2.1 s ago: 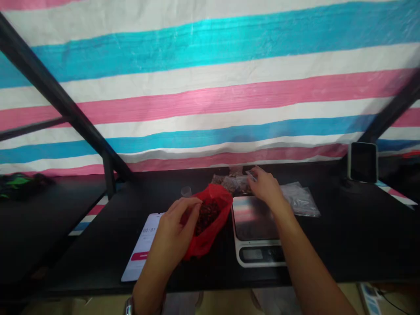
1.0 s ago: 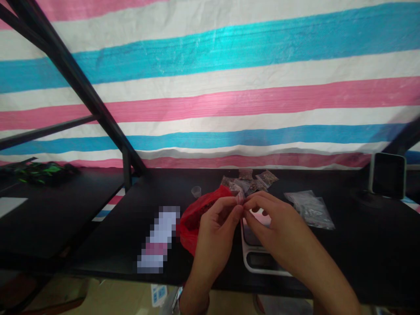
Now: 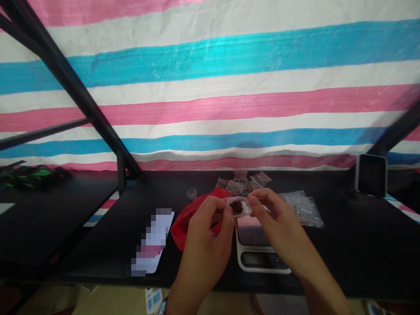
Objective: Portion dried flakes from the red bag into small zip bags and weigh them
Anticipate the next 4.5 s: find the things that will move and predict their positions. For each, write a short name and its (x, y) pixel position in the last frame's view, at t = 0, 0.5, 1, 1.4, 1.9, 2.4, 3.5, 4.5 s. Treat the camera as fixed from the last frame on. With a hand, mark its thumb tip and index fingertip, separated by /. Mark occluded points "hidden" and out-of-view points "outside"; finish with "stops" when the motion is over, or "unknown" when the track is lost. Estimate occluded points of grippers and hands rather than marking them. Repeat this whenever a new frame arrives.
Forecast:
small zip bag of dried flakes: (238, 207) (213, 205) (208, 208) (204, 210) (202, 212) (207, 206) hidden hidden
left hand: (232, 205)/(235, 216) (190, 201)/(195, 204) (199, 211)/(204, 202) (197, 209)/(208, 203) (194, 211)/(207, 202) (198, 206)/(208, 197) (197, 203)/(201, 199) (200, 204)/(206, 201)
right hand: (248, 195)/(248, 201) (223, 196)/(227, 187) (212, 205)/(205, 199) (212, 204)/(205, 195) (210, 205)/(203, 199) (215, 205)/(209, 193) unknown

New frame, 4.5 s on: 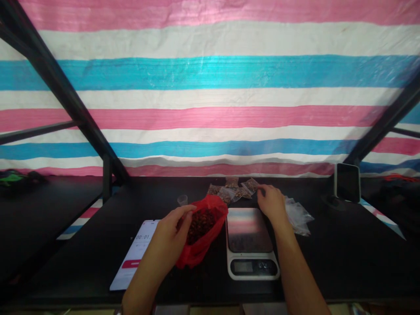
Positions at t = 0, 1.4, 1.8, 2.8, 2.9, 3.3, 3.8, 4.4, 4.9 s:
small zip bag of dried flakes: (251, 186) (253, 200) (247, 196) (230, 222) (229, 223) (201, 222) (199, 214) (187, 241) (192, 228)
red plastic bag of dried flakes: (202, 228) (190, 224) (190, 216) (188, 218) (188, 218) (188, 218) (195, 230) (191, 229) (195, 228)
left hand: (191, 212)/(197, 209) (200, 227)/(213, 222) (208, 216)/(221, 212) (228, 216)/(226, 229) (224, 220)/(224, 231) (192, 210)/(189, 223) (177, 235)/(193, 228) (168, 234)/(184, 225) (178, 249)/(188, 230)
right hand: (260, 191)/(256, 188) (256, 191)/(259, 187) (252, 194)/(258, 180) (229, 219)/(233, 211) (230, 213)/(236, 207) (214, 209)/(214, 200) (205, 212)/(205, 201) (198, 223)/(193, 219) (204, 227)/(197, 230)

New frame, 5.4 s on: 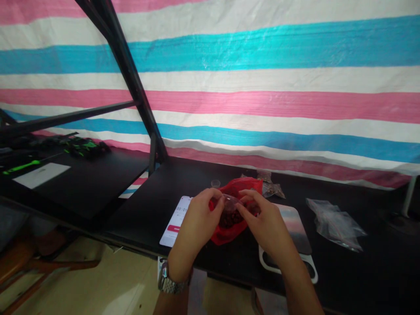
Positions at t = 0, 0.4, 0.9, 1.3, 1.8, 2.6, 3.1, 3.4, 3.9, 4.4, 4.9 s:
small zip bag of dried flakes: (230, 205) (234, 200) (233, 201) (233, 198) (337, 191) (321, 206) hidden hidden hidden hidden hidden
small zip bag of dried flakes: (276, 190) (276, 190) (276, 190) (276, 190) (276, 190) (276, 190) (275, 190) (285, 189) (256, 210) (256, 211) (252, 223)
left hand: (221, 196)/(225, 201) (225, 196)/(229, 197) (220, 198)/(225, 194) (221, 197)/(227, 193) (217, 196)/(220, 193) (223, 196)/(225, 196) (217, 194)/(220, 197) (223, 194)/(227, 196) (256, 205)/(248, 218) (275, 211)/(253, 224) (267, 219)/(246, 229)
right hand: (237, 203)/(236, 194) (244, 199)/(239, 197) (246, 197)/(241, 196) (247, 194)/(242, 196) (342, 194)/(340, 195) (316, 203)/(312, 199) (281, 193)/(275, 190) (293, 193)/(293, 194) (276, 216)/(275, 223) (254, 225)/(261, 226) (252, 222)/(255, 231)

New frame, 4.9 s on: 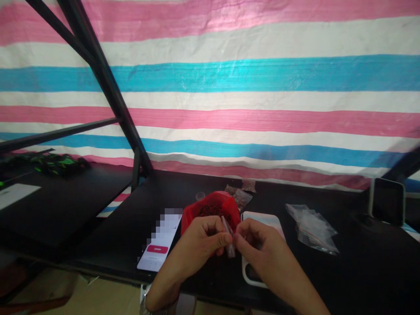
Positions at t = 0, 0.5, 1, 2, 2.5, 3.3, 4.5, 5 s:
small zip bag of dried flakes: (229, 238) (225, 257) (225, 246) (216, 214) (214, 212) (213, 206) (216, 207) (214, 210)
left hand: (240, 233)/(223, 245) (230, 251)/(226, 258) (229, 232)/(215, 248) (192, 208)/(196, 209) (205, 210)/(213, 206) (204, 203)/(208, 204) (209, 204)/(214, 204) (206, 205)/(210, 201)
right hand: (228, 237)/(233, 246) (221, 231)/(228, 256) (222, 231)/(235, 246) (226, 213)/(226, 212) (221, 212)/(221, 204) (223, 210)/(222, 197) (221, 210)/(219, 203) (220, 208)/(217, 205)

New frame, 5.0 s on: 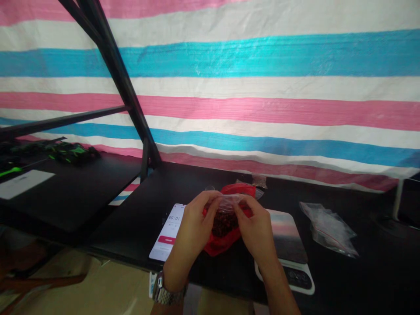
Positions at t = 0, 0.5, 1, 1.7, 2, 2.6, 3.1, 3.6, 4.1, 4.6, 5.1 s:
small zip bag of dried flakes: (228, 204) (277, 209) (314, 213) hidden hidden hidden hidden hidden hidden hidden hidden
small zip bag of dried flakes: (259, 180) (259, 180) (259, 180) (270, 180) (255, 223) (251, 221) (247, 227) (245, 224) (233, 217) (235, 205) (230, 200)
left hand: (220, 198)/(223, 194) (201, 194)/(202, 191) (209, 194)/(211, 191) (215, 200)/(224, 200) (243, 207)/(248, 224) (254, 210)/(247, 228) (252, 214)/(244, 226) (246, 218)/(238, 231) (225, 204)/(222, 217) (220, 206)/(223, 197) (220, 203)/(225, 197)

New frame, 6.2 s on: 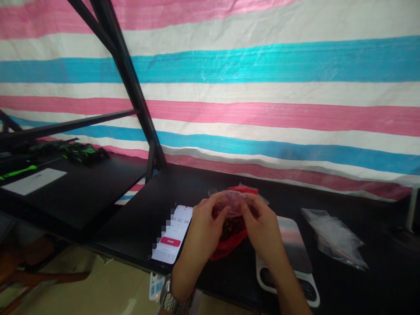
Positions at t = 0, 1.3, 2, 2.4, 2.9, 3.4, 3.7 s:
small zip bag of dried flakes: (232, 204) hidden (314, 219) hidden hidden hidden hidden
small zip bag of dried flakes: (263, 201) (263, 201) (263, 201) (260, 199) (277, 186) (246, 212) (247, 220)
left hand: (224, 207)/(230, 200) (221, 201)/(227, 201) (222, 196)/(223, 196) (220, 199)/(221, 200) (220, 203)/(224, 203) (253, 219)/(246, 235) (241, 223)/(235, 238)

